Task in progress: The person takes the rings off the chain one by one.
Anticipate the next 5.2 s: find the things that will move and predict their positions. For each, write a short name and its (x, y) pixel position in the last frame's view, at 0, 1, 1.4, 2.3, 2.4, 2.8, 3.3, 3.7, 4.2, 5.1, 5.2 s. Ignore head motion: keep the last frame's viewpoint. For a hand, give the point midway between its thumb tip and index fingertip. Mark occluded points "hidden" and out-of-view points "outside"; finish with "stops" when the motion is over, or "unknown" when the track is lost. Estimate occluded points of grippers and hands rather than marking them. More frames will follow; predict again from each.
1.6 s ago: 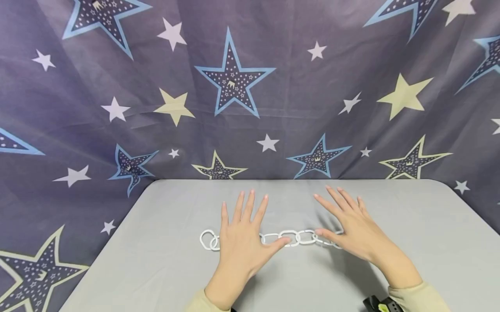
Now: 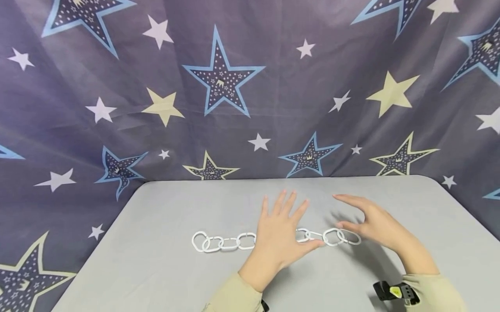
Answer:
left hand: (310, 220) (326, 229) (329, 234) (325, 241) (325, 242) (325, 245) (324, 247) (324, 245) (323, 241) (324, 233) (324, 232)
right hand: (329, 210) (341, 219) (343, 223) (348, 234) (348, 235) (348, 241) (348, 245) (347, 242) (347, 240) (343, 231) (342, 230)

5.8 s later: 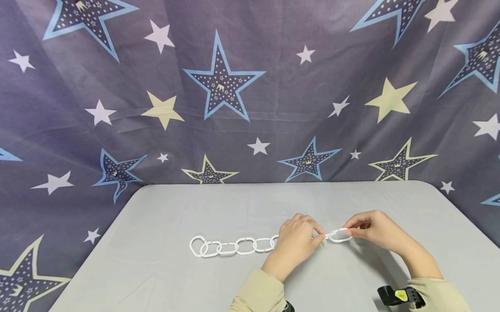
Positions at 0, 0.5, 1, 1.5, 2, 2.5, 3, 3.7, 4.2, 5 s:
white plastic ring: (340, 235) (339, 235) (337, 234) (335, 233) (335, 235) (336, 235) (335, 235) (343, 229) (350, 221) (356, 210)
right hand: (339, 231) (336, 228) (331, 224) (328, 222) (326, 222) (323, 220) (322, 221) (331, 214) (341, 208) (356, 202)

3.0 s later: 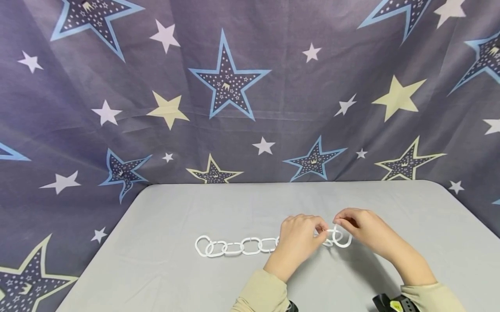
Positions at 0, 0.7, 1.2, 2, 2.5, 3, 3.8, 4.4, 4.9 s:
white plastic ring: (342, 236) (350, 229) (357, 221) (363, 210) (364, 209) (357, 207) (349, 204) stops
right hand: (329, 221) (338, 214) (348, 208) (363, 202) (366, 202) (358, 201) (348, 199) (344, 200) (343, 201)

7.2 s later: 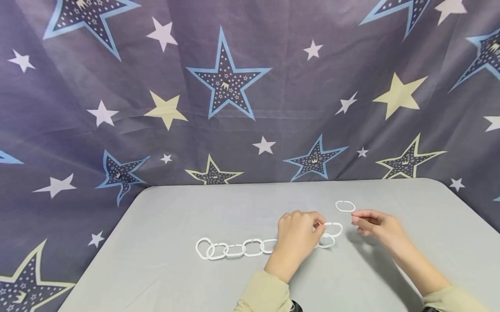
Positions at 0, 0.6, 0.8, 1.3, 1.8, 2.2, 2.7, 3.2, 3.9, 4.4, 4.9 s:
white plastic ring: (331, 230) (327, 227) (325, 226) (322, 223) (320, 221) (319, 221) (318, 222) (315, 228) (315, 232) (313, 236) (312, 238)
left hand: (319, 223) (315, 220) (314, 219) (311, 216) (308, 215) (306, 214) (305, 214) (303, 218) (303, 219) (303, 224) (303, 228)
right hand: (345, 218) (334, 231) (331, 232) (323, 231) stops

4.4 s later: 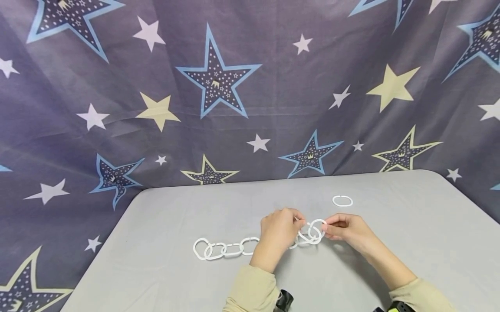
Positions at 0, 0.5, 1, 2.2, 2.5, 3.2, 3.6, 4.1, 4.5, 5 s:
white plastic ring: (309, 232) (309, 235) (307, 236) (305, 223) (307, 220) (305, 215) (308, 208) (313, 205) (314, 204) (316, 201)
white plastic ring chain: (256, 244) (256, 244) (256, 244) (251, 245) (251, 245) (249, 244) (277, 242) (282, 241) (288, 241) (297, 241)
left hand: (300, 221) (300, 225) (299, 225) (293, 213) (294, 212) (293, 208) (296, 202) (302, 201) (304, 199) (305, 197)

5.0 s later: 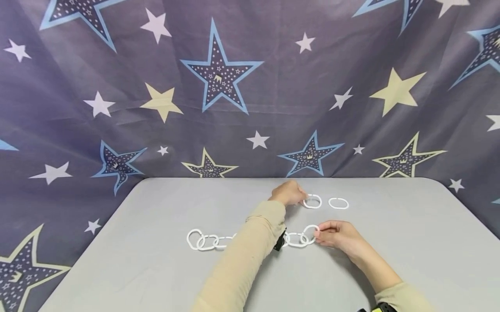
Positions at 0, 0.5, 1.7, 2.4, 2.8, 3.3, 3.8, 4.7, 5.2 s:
white plastic ring chain: (289, 239) (239, 239) (271, 238) (260, 239) (259, 241) (242, 238) stops
left hand: (302, 197) (297, 199) (294, 197) (294, 209) (293, 220) (293, 236) (293, 245) stops

